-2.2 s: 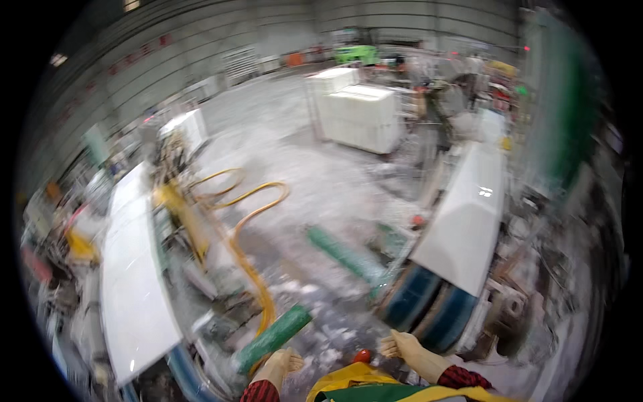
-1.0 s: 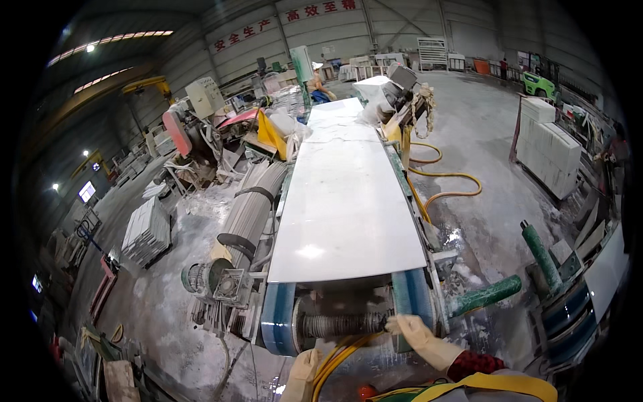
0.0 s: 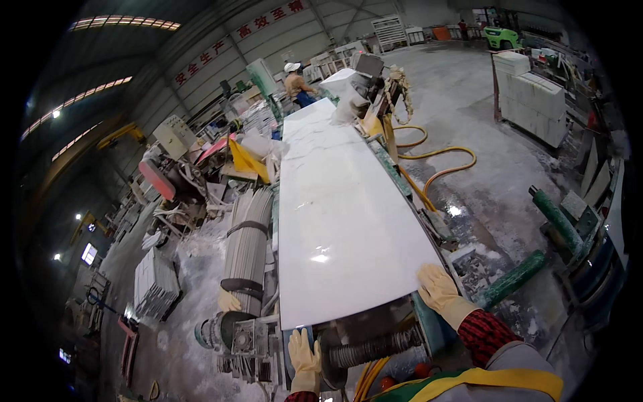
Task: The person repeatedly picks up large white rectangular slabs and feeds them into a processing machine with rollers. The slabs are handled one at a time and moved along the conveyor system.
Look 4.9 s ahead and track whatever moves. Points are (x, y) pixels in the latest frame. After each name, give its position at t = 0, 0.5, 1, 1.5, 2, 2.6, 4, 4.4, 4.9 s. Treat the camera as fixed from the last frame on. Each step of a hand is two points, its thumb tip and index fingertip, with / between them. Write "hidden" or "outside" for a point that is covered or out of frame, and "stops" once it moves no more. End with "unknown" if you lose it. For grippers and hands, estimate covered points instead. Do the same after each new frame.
large white rectangular slab: (340, 223) (347, 228) (344, 228) (345, 230) stops
left hand: (316, 343)/(301, 330) (310, 329)/(300, 318) (309, 329)/(299, 318) (309, 333)/(299, 322) (310, 332)/(300, 321) (310, 334)/(300, 322) (310, 339)/(300, 328) stops
right hand: (422, 288)/(421, 275) (426, 293)/(423, 279) (426, 292)/(423, 280) (429, 294)/(424, 282) (428, 296)/(426, 283) (428, 297)/(425, 284) (430, 300)/(428, 290) stops

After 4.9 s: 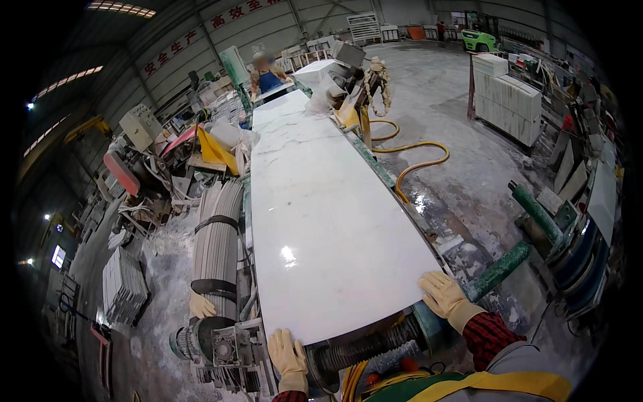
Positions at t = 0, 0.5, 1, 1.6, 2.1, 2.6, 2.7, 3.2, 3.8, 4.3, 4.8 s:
right hand: (426, 297)/(423, 284) (427, 299)/(425, 286) (429, 299)/(426, 288) (430, 301)/(427, 289) (431, 302)/(429, 292) (432, 304)/(428, 292) (432, 305)/(429, 292) (432, 307)/(429, 293) (433, 309)/(431, 296) stops

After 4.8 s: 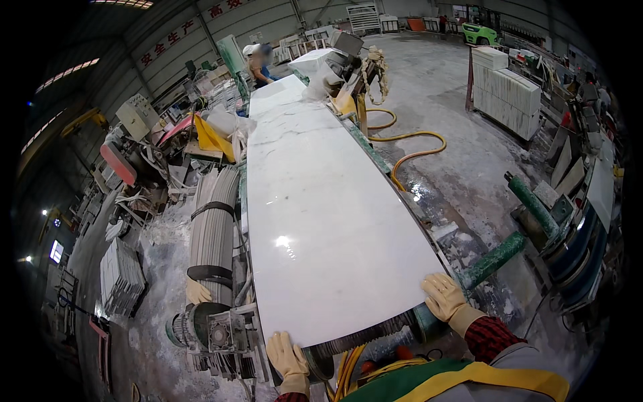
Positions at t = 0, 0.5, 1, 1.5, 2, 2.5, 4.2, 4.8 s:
large white rectangular slab: (321, 221) (322, 222) (324, 226) (333, 228) (315, 228) (316, 244) (446, 303) (556, 269)
left hand: (297, 346)/(285, 335) (298, 348)/(285, 337) (297, 350)/(285, 339) (299, 348)/(286, 337) (302, 349)/(290, 341) (304, 354)/(294, 343) (353, 313)/(343, 306) (532, 266)/(524, 271)
right hand: (429, 299)/(426, 285) (429, 300)/(427, 287) (430, 302)/(427, 288) (430, 303)/(428, 288) (418, 320)/(414, 309) (370, 334)/(362, 335) (419, 362)/(419, 358) (575, 295)/(572, 293)

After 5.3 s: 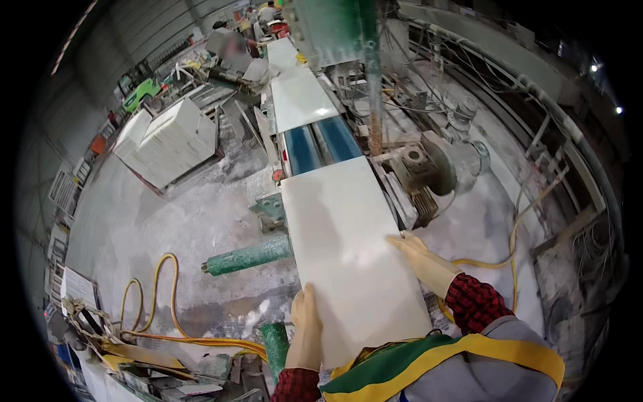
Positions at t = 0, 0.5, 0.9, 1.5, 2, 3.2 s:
large white rectangular slab: (349, 256) (339, 210) (330, 180) (330, 176) (328, 171) (323, 159)
left hand: (309, 288)/(316, 291) (305, 253)/(312, 257) (312, 252)/(318, 260) (323, 261)/(336, 267) (317, 247)/(329, 256) (310, 277)/(323, 290)
right hand: (391, 240)/(393, 237) (401, 253)/(398, 249) (391, 240)/(391, 247) (392, 239)/(381, 254) (388, 230)/(377, 245) (365, 248)/(363, 269)

